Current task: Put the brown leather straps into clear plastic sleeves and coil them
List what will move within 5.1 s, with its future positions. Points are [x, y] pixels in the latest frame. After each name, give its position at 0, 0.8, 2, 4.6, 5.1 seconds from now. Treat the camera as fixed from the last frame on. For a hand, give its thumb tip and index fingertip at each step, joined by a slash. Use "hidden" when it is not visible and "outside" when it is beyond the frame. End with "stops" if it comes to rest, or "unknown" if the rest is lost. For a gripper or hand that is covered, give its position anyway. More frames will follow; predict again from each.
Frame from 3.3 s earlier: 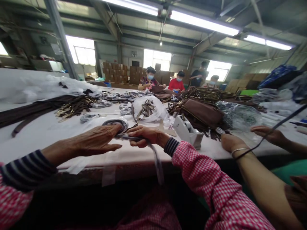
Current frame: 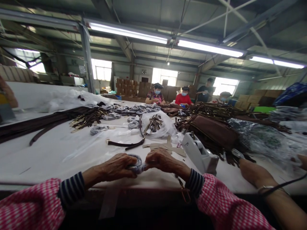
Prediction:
brown strap in clear plastic sleeve: [137, 165] [140, 166] [143, 162] [134, 157] [134, 158]
left hand: [136, 177]/[131, 173] [136, 176]/[150, 165] [140, 167]/[142, 169] [134, 149]/[136, 150] [140, 150]/[137, 158]
right hand: [144, 168]/[147, 169] [145, 168]/[142, 168] [146, 166]/[144, 163] [167, 146]/[166, 149] [148, 159]/[147, 163]

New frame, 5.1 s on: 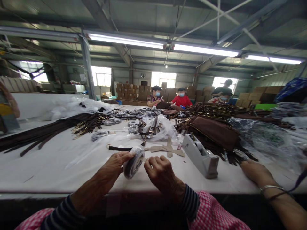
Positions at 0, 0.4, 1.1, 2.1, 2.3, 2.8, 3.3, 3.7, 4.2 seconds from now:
brown strap in clear plastic sleeve: [134, 162] [139, 159] [146, 164] [146, 160] [145, 160] [150, 156] [150, 153] [149, 154] [147, 156]
left hand: [139, 153]/[137, 162] [143, 156]/[137, 162] [147, 171]/[151, 167] [143, 166]/[146, 164] [145, 169]/[147, 166] [148, 161]/[150, 161] [148, 160]/[150, 158] [147, 162]/[151, 157] [146, 160]/[153, 156]
right hand: [147, 162]/[147, 166] [151, 162]/[148, 162] [149, 168]/[149, 167] [145, 166]/[148, 162] [144, 166]/[148, 162] [147, 160]/[151, 159] [149, 158]/[154, 159] [147, 160]/[151, 159] [147, 160]/[150, 160]

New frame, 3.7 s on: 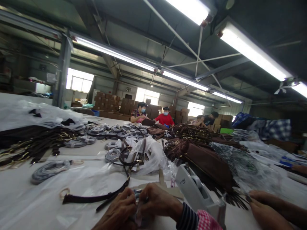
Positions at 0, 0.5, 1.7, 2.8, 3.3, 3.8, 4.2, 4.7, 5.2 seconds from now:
brown strap in clear plastic sleeve: [138, 204] [136, 214] [129, 200] [155, 206] [154, 206] [152, 202] [145, 192] [145, 191] [142, 192]
piece of clear tape: hidden hidden hidden hidden hidden [225, 198] [229, 212] [164, 218] [145, 195]
left hand: [134, 222]/[140, 211] [136, 225]/[148, 217] [129, 210]/[133, 203] [154, 217]/[150, 217] [147, 223]/[149, 210] [150, 213]/[146, 216] [144, 198]/[140, 204] [144, 196]/[140, 203] [141, 197]/[137, 204]
right hand: [135, 222]/[140, 216] [135, 221]/[138, 218] [134, 215]/[132, 214] [205, 213]/[199, 193] unknown

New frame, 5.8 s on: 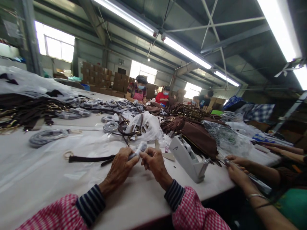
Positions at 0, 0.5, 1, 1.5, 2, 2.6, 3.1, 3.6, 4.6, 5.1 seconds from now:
brown strap in clear plastic sleeve: [138, 151] [136, 163] [136, 168] [139, 173] [129, 84] hidden hidden hidden hidden hidden
long clear plastic sleeve: hidden hidden hidden hidden hidden hidden hidden [96, 145] [98, 119] [53, 173]
brown leather strap with gold buckle: hidden hidden hidden [122, 131] [122, 131] [124, 134] [121, 148] [117, 150] hidden [121, 156]
left hand: [137, 155]/[133, 161] [137, 150]/[136, 159] [141, 159]/[144, 159] [130, 141]/[131, 154] [125, 141]/[124, 152] [131, 151]/[130, 157] [114, 150]/[113, 153] [102, 138]/[99, 136] [98, 88]/[97, 95] unknown
right hand: [138, 151]/[143, 160] [142, 156]/[145, 160] [141, 160]/[137, 156] [143, 162]/[142, 164] [136, 98]/[134, 94] [130, 138]/[130, 135] [128, 144]/[128, 144] [122, 150]/[124, 149] unknown

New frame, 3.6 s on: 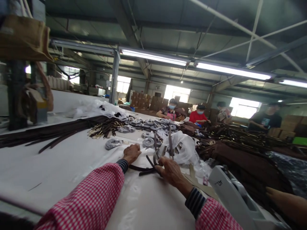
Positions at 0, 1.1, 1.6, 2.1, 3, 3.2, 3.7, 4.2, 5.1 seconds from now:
long clear plastic sleeve: [137, 155] [143, 135] [118, 168] [144, 168] hidden outside outside outside outside
brown leather strap with gold buckle: [153, 164] hidden [156, 171] stops
left hand: [142, 151]/[139, 148] [146, 113]/[145, 118] [113, 163]/[106, 179] [127, 198]/[127, 206] outside unknown

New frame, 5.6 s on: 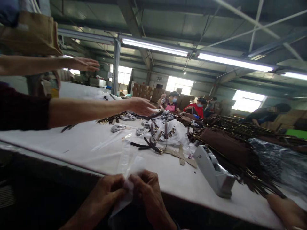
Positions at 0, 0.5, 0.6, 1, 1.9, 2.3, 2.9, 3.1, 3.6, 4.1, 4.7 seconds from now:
long clear plastic sleeve: [128, 188] [138, 176] [139, 173] [135, 162] [133, 158] [137, 160] [154, 187] [138, 200] [122, 197] [120, 198] [122, 201]
brown leather strap with gold buckle: [152, 146] [152, 146] [152, 146] [152, 146] [150, 146] [148, 147] [156, 167] [153, 169] [153, 161] [148, 161] [146, 168]
left hand: [132, 189]/[130, 191] [144, 184]/[142, 177] [146, 181]/[143, 177] [141, 169]/[141, 169] [137, 155]/[135, 161] [141, 160]/[141, 161] [150, 201]/[144, 202] [143, 196]/[137, 205] [129, 192]/[129, 200] [124, 202]/[119, 210] [125, 211]/[123, 210]
right hand: [133, 174]/[131, 182] [137, 170]/[140, 176] [136, 168]/[142, 174] [136, 160]/[140, 166] [160, 148]/[157, 149] [158, 146]/[155, 145] [157, 157]/[151, 162] [157, 159]/[152, 155] [157, 150]/[157, 147] [149, 147]/[150, 143] [145, 156]/[147, 152]

